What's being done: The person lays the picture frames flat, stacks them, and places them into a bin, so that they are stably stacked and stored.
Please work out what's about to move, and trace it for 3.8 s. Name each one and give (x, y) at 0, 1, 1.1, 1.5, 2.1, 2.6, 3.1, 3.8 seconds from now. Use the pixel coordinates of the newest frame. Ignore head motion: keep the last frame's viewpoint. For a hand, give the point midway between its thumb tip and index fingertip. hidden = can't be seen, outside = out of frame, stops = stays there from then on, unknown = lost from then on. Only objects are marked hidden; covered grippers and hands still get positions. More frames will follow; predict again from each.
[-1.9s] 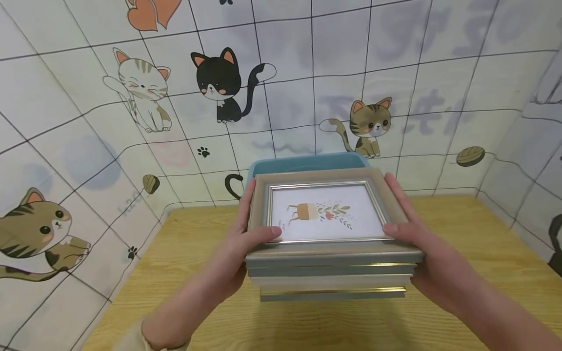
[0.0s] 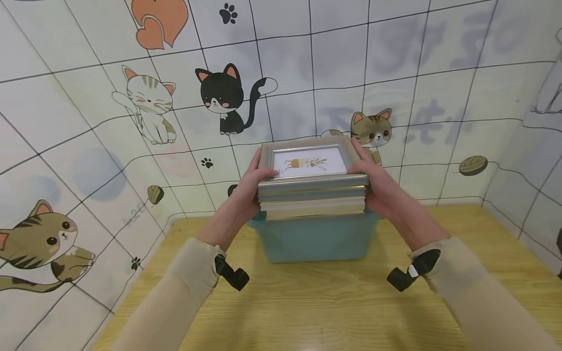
left hand: (272, 158) (282, 166) (282, 166) (283, 167) (284, 170) stops
right hand: (356, 152) (353, 160) (351, 159) (348, 158) (345, 163) stops

